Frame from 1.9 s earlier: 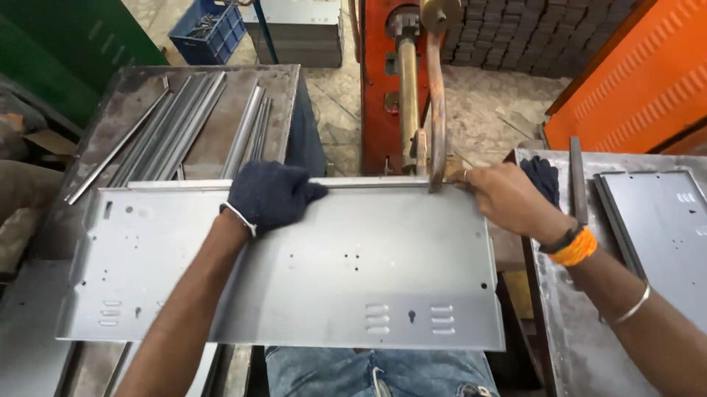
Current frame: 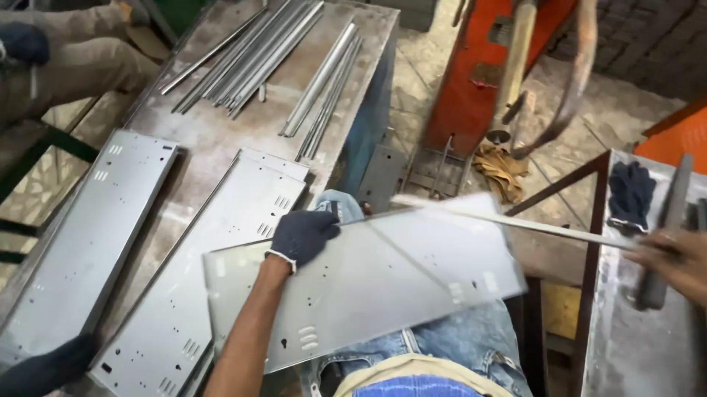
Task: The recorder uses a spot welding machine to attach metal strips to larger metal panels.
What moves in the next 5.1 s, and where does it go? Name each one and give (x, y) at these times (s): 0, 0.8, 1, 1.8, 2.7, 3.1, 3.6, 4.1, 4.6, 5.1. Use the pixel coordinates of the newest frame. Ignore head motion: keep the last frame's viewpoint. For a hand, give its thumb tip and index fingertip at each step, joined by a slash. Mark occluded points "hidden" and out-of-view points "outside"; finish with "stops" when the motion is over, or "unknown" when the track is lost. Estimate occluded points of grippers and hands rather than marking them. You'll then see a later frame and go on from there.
vented metal panel: (365, 285) (188, 263) (241, 213) stops
vented metal panel: outside outside outside outside outside outside outside (632, 155) (580, 138) (540, 142)
long metal guide bar: (541, 226) (376, 209) (468, 239) outside outside outside outside outside (577, 125) (582, 95)
left hand: (336, 233)/(331, 224) (305, 214)/(308, 202) (448, 215)/(457, 226) (650, 300)/(641, 306) (680, 271)/(677, 266) (702, 236)/(664, 222) (567, 239)/(592, 223) (525, 216)/(550, 195) (546, 226)/(565, 203) (538, 225)/(555, 203)
right hand: (628, 256)/(631, 251) (443, 241)/(447, 232) (499, 271)/(508, 264) (701, 352)/outside outside outside outside outside (568, 135)/(572, 123) (588, 97)/(588, 91)

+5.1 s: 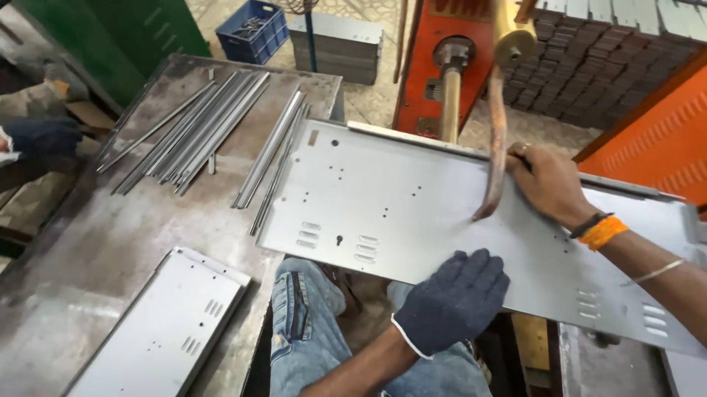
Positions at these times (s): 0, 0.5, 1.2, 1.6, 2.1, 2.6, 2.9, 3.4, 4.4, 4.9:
vented metal panel: (470, 226) (458, 208) (451, 204) (452, 218) (472, 232) (472, 232) (464, 226) (460, 224) (480, 230) (480, 237)
long metal guide bar: (503, 161) (489, 151) (478, 147) (471, 150) (479, 155) (482, 156) (476, 155) (466, 155) (474, 156) (476, 161)
thin metal strip: hidden hidden (275, 163) (256, 207) (294, 215) (472, 162) (471, 161) (461, 162) (471, 162) (473, 166)
left hand: (485, 298)/(496, 275) (272, 226)/(267, 223) (246, 217)/(242, 221) (231, 281)/(239, 275) (112, 246)/(139, 224) (341, 145)/(338, 144) (320, 136)/(318, 134) (324, 144)/(321, 136) (335, 145)/(342, 139) (332, 159)/(336, 151)
right hand: (508, 164)/(507, 157) (521, 162)/(529, 165) (513, 168)/(521, 177) (497, 168)/(487, 157) (492, 158)/(492, 158) (491, 163)/(486, 159) (497, 164)/(494, 157) (489, 164)/(481, 159) (583, 178)/(586, 169) (594, 177)/(590, 178)

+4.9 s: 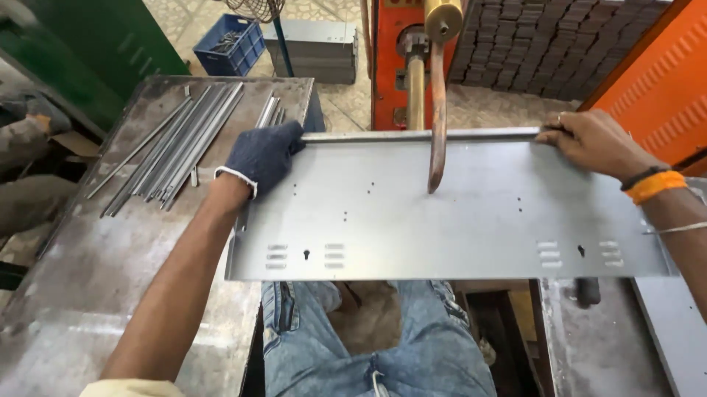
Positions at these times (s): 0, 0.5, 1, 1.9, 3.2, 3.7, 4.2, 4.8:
vented metal panel: (442, 207) (456, 262) (453, 272) (501, 280) (506, 265) (401, 266) (380, 271) (332, 265)
long metal guide bar: (429, 135) (444, 179) (442, 188) (505, 195) (501, 183) (404, 186) (388, 189) (347, 184)
thin metal strip: (426, 140) (444, 186) (442, 194) (500, 202) (498, 188) (402, 190) (417, 197) (402, 191)
left hand: (290, 150)/(294, 141) (298, 185)/(303, 176) (302, 198)/(304, 191) (363, 198)/(366, 189) (375, 181)/(368, 179) (370, 191)/(362, 172) (414, 198)/(391, 196) (381, 197)/(344, 199)
right hand: (545, 136)/(542, 138) (567, 187)/(566, 180) (567, 199)/(561, 186) (522, 201)/(536, 197) (526, 197)/(541, 177) (476, 191)/(485, 198) (457, 196)/(480, 208) (482, 199)/(480, 187)

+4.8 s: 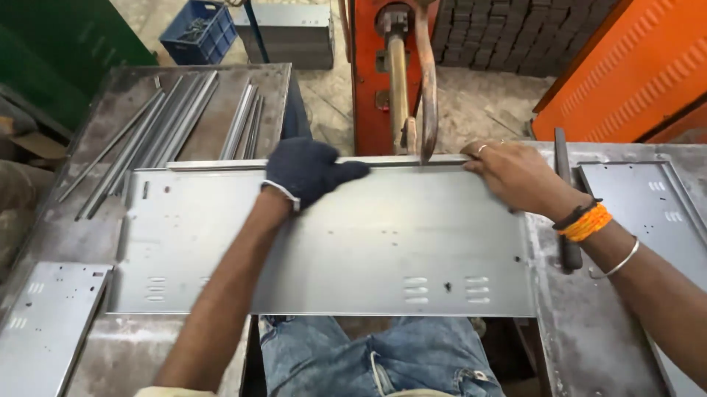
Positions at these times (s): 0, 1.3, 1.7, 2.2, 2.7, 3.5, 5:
vented metal panel: (323, 240) (369, 327) (362, 325) (312, 322) (156, 365) (219, 287) (219, 287)
vented metal panel: (657, 243) (657, 243) (657, 243) (657, 243) (657, 243) (657, 243) outside
long metal guide bar: (331, 162) (365, 260) (370, 261) (482, 252) (385, 235) (428, 253) outside
left hand: (367, 173)/(330, 178) (396, 267)/(362, 265) (387, 283)/(367, 267) (357, 266)/(344, 254) (125, 318)/(121, 327) (436, 254)/(442, 261) (540, 182)/(542, 177)
right hand: (465, 167)/(463, 156) (444, 273)/(441, 241) (431, 269)/(431, 244) (516, 259)/(526, 256) (446, 264)/(449, 261) (450, 282)/(459, 274) outside

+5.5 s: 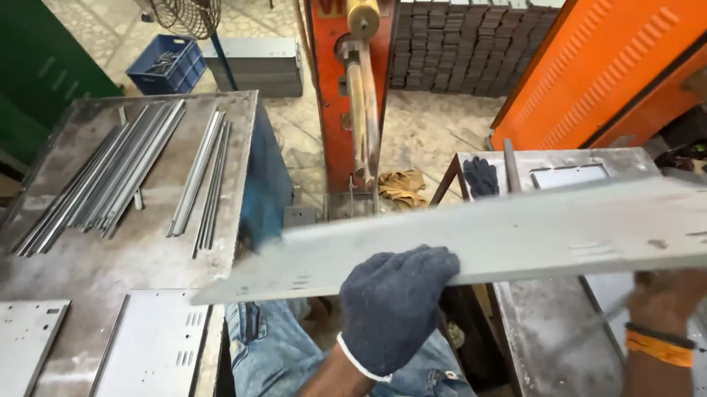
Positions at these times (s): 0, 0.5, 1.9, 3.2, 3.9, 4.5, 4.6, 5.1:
vented metal panel: (486, 237) (390, 206) (329, 161) (360, 177) (378, 183) (351, 184) (350, 182) (344, 182)
long metal guide bar: (613, 309) (570, 100) (389, 120) (376, 124) (383, 125) (365, 127) (364, 125) (359, 125)
thin metal strip: hidden hidden (204, 181) (190, 238) (363, 137) (369, 134) (369, 132) (362, 133)
left hand: (432, 279)/(445, 263) (399, 248)/(407, 228) (185, 248)/(180, 244) (14, 345)/(29, 335) (262, 150)/(256, 149) (222, 145)/(226, 143) stops
right hand: outside/(699, 227) (620, 145)/(620, 136) (414, 127)/(429, 125) (384, 124)/(386, 123) (384, 121)/(385, 122) (386, 130)/(383, 124) (387, 130)/(389, 123) (367, 132)/(372, 125)

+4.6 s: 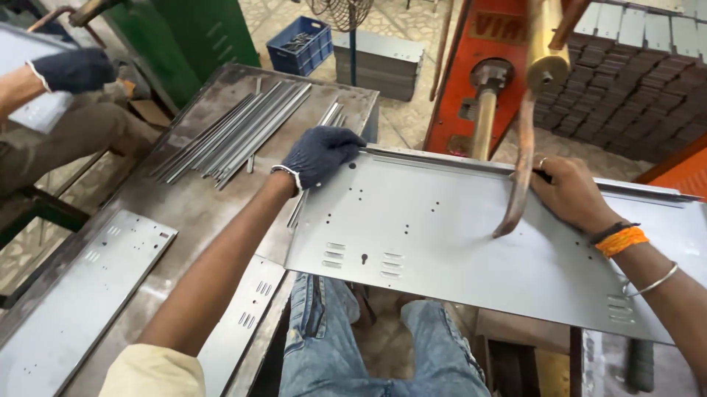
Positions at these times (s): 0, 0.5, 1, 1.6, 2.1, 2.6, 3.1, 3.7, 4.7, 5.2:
vented metal panel: (492, 235) (491, 234) (491, 234) (502, 244) (504, 246) (503, 288) (509, 312) (515, 325) (558, 333) (556, 323)
long metal guide bar: (508, 168) (504, 166) (505, 166) (511, 172) (516, 173) (527, 205) (528, 231) (532, 240) (576, 245) (579, 240)
thin metal strip: (503, 173) (495, 171) (497, 170) (494, 177) (502, 179) (521, 210) (522, 234) (527, 245) (566, 248) (568, 244)
left hand: (357, 152)/(360, 149) (359, 150)/(357, 147) (361, 146)/(360, 147) (371, 152)/(376, 149) (370, 155)/(374, 151) (370, 189)/(374, 182) (368, 209)/(370, 203) (371, 208)/(374, 199) (433, 213)/(432, 209) (437, 212)/(434, 207)
right hand: (527, 178)/(531, 171) (506, 175)/(511, 168) (506, 174)/(516, 168) (505, 179)/(529, 185) (551, 182)/(558, 180) (565, 216)/(568, 223) (569, 242)/(576, 240) (575, 258)/(578, 264) (583, 252)/(591, 249) (600, 254)/(615, 254)

